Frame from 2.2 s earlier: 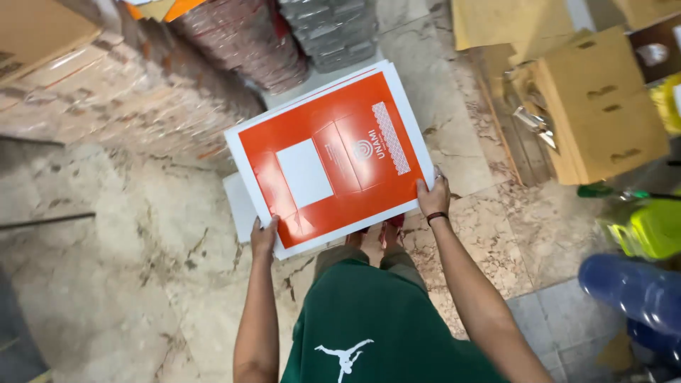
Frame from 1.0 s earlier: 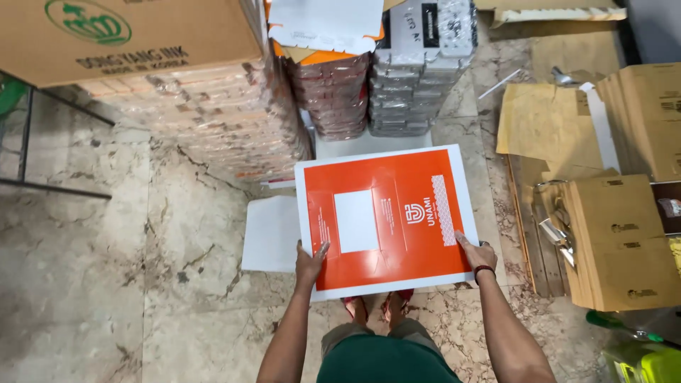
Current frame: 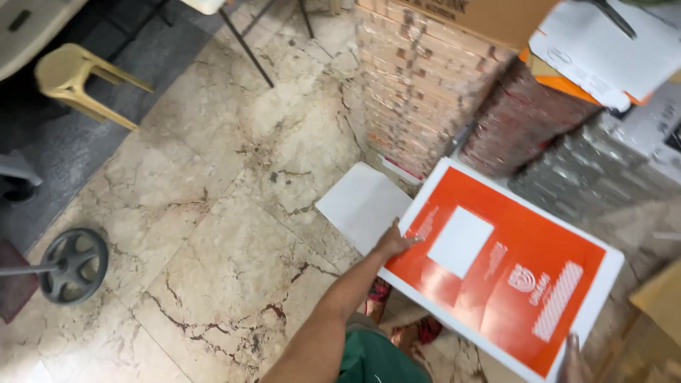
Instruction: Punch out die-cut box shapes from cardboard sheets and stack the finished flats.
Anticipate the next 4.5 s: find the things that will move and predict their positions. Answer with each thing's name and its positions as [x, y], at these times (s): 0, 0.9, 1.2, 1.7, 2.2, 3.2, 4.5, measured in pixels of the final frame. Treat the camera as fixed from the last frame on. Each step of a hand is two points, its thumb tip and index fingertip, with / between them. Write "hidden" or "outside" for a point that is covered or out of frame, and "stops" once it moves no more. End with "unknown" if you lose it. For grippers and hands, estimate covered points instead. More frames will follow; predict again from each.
stack of orange printed cardboard sheets: [500, 270] [463, 280] [451, 296] [440, 309] [445, 314] [442, 338] [226, 140]
left hand: [422, 239]/[399, 217] [415, 221]/[393, 220] [401, 250]/[377, 254] [378, 275]/[363, 286] stops
right hand: [590, 343]/[580, 347] [500, 348]/[481, 354] [498, 368]/outside [534, 374]/[509, 380] [526, 373]/[518, 377] [534, 376]/outside [289, 112]/[306, 128]

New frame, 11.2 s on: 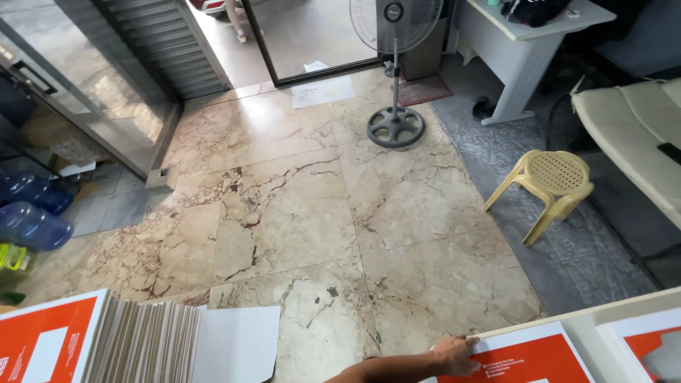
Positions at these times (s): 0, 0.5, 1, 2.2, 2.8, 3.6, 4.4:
stack of orange printed cardboard sheets: [516, 362] [528, 365] outside outside outside outside outside
left hand: [478, 365]/[477, 340] [476, 355]/[467, 350] [465, 379]/[467, 367] [459, 374]/[472, 349] [464, 376]/[476, 350] [444, 352]/[453, 338] outside

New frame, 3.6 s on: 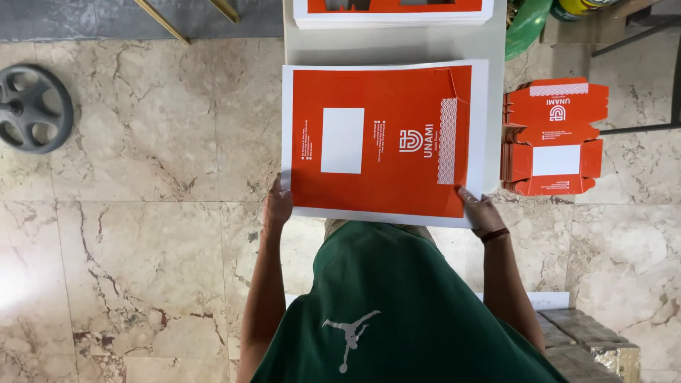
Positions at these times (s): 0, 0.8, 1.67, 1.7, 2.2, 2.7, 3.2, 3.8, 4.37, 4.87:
stack of orange printed cardboard sheets: [383, 144] [318, 83] stops
orange die-cut cardboard sheet: [383, 144] [381, 152] [384, 156] [384, 157] [388, 157] [385, 157] [391, 159] [413, 168] [418, 173] [406, 170]
left hand: [287, 190]/[278, 175] [382, 192]/[362, 155] [438, 188]/[446, 133] [436, 186]/[446, 132] [428, 182]/[441, 139] [419, 184]/[440, 146] [374, 206]/[421, 204] [397, 201]/[436, 200] [407, 211]/[444, 181] [352, 211]/[375, 175]
right hand: [459, 186]/[456, 190] [463, 203]/[463, 210] [476, 169]/[477, 178] [477, 154]/[476, 165] [446, 100]/[463, 111] [542, 159]/[532, 167] [403, 214]/[402, 214] [428, 217]/[420, 225] [418, 215]/[429, 246] [419, 214]/[414, 231]

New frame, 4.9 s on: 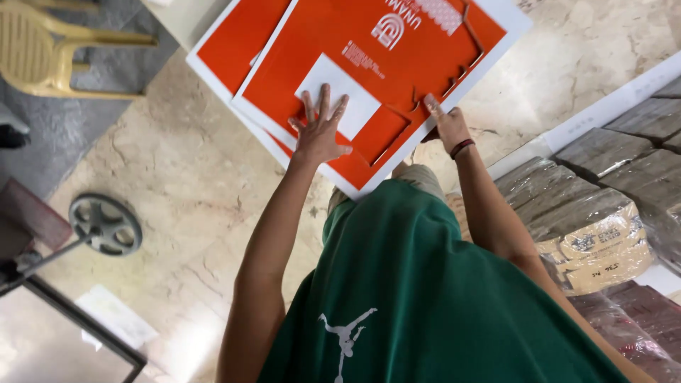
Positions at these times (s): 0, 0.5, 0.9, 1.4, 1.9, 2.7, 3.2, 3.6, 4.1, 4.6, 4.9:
orange die-cut cardboard sheet: [378, 62] [371, 58] [370, 61] [376, 65] [380, 68] [406, 107] [385, 110] [335, 68] [328, 57] stops
left hand: [350, 146]/[347, 94] [355, 160]/[343, 101] [350, 156]/[344, 99] [345, 149]/[340, 92] [336, 139]/[334, 76] [332, 159]/[325, 146] [385, 190]/[381, 173] [406, 139]/[415, 132] [439, 134]/[438, 119] [456, 90]/[437, 24] [439, 84]/[435, 27]
right hand: [425, 97]/[435, 116] [375, 168]/[370, 163] [364, 168]/[385, 184] [367, 170]/[360, 165] [358, 181]/[355, 170] [461, 159]/[473, 153] [470, 112]/[492, 108] outside [502, 76]/[483, 89] [442, 70]/[453, 77] [445, 71]/[485, 66]

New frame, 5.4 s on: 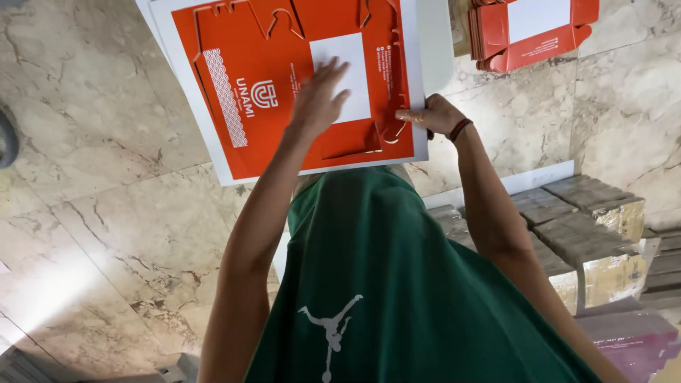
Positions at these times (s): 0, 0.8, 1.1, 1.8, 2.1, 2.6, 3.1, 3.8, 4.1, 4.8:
orange die-cut cardboard sheet: [293, 77] [298, 89] [300, 90] [290, 91] [289, 90] [290, 90] [306, 88] stops
left hand: [346, 92]/[344, 61] [240, 183]/[222, 165] [240, 182]/[226, 163] [234, 182]/[230, 164] [233, 182]/[231, 165] [237, 180]/[221, 160] [248, 192]/[218, 161] [338, 144]/[326, 80] [329, 135]/[327, 81] [309, 148]/[356, 128]
right hand: [395, 115]/[412, 122] [425, 140]/[444, 134] [395, 128]/[401, 113] [393, 122]/[394, 109] [392, 127]/[399, 106] [406, 132]/[408, 127] [358, 151]/[345, 152] [343, 140]/[335, 156] [343, 139]/[343, 156] [337, 134]/[334, 144]

